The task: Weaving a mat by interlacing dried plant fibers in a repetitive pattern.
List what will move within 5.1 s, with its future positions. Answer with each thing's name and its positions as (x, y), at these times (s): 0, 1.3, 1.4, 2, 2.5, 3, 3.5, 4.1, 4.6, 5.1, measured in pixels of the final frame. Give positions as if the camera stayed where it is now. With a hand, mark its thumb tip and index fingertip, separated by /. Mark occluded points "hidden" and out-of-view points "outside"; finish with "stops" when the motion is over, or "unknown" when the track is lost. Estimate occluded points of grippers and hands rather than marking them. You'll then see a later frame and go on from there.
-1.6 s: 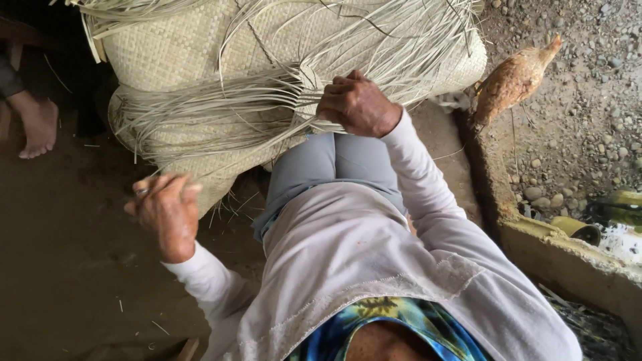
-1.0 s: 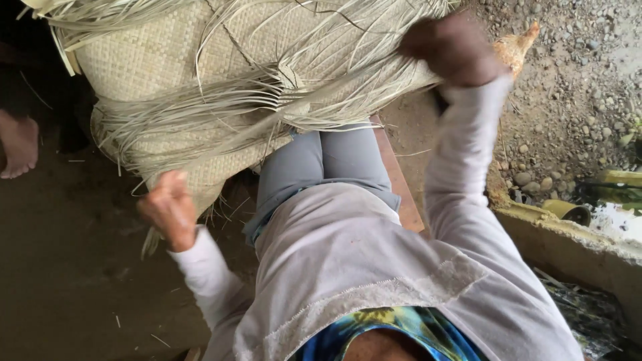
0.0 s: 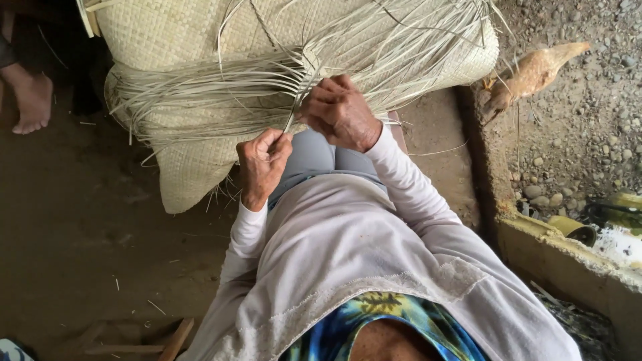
bunch of thin dried fiber strips: (295, 110) (299, 124) (298, 122) (291, 124) (289, 137) (294, 139) (298, 138) (307, 145) (308, 150) (314, 151)
left hand: (287, 136)/(289, 146) (276, 156)/(269, 172) (278, 155)/(273, 170) (274, 152)/(270, 165) (283, 149)/(283, 155) (290, 147)/(285, 163) (294, 151)/(291, 161) (261, 190)/(264, 191) (291, 171)/(291, 181) (296, 173)/(293, 188)
right hand: (296, 119)/(307, 118) (425, 42)/(416, 33) (356, 83)/(347, 82) (317, 107)/(319, 111) (296, 133)/(294, 132) (294, 145)/(303, 143) (301, 137)/(310, 136) (527, 40)/(518, 22) (367, 169)/(361, 142) (348, 123)/(346, 121)

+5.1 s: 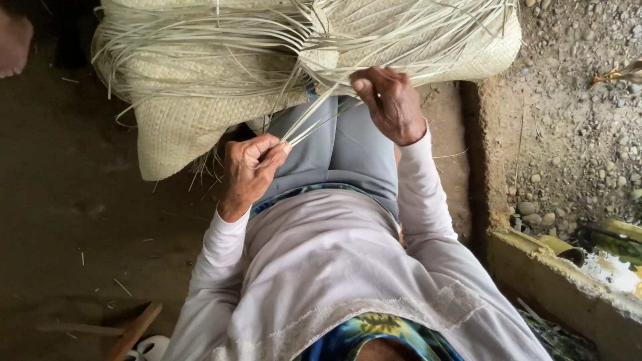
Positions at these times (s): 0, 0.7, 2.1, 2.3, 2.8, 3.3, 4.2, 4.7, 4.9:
bunch of thin dried fiber strips: (311, 116) (330, 110) (325, 138) (318, 139) (310, 150) (330, 154) (302, 130) (314, 147) (315, 144)
left hand: (288, 141)/(283, 158) (304, 139)/(284, 153) (287, 163)/(279, 178) (260, 165)/(239, 180) (295, 157)/(292, 168) (318, 161)/(306, 177) (283, 149)/(276, 167) (301, 155)/(293, 172) (303, 158)/(292, 175)
right hand: (354, 84)/(351, 85) (370, 29)/(385, 31) (424, 66)/(429, 74) (532, 46)/(519, 70) (309, 135)/(312, 141) (340, 125)/(339, 128) (409, 95)/(397, 90) (324, 132)/(314, 132) (322, 139)/(312, 133)

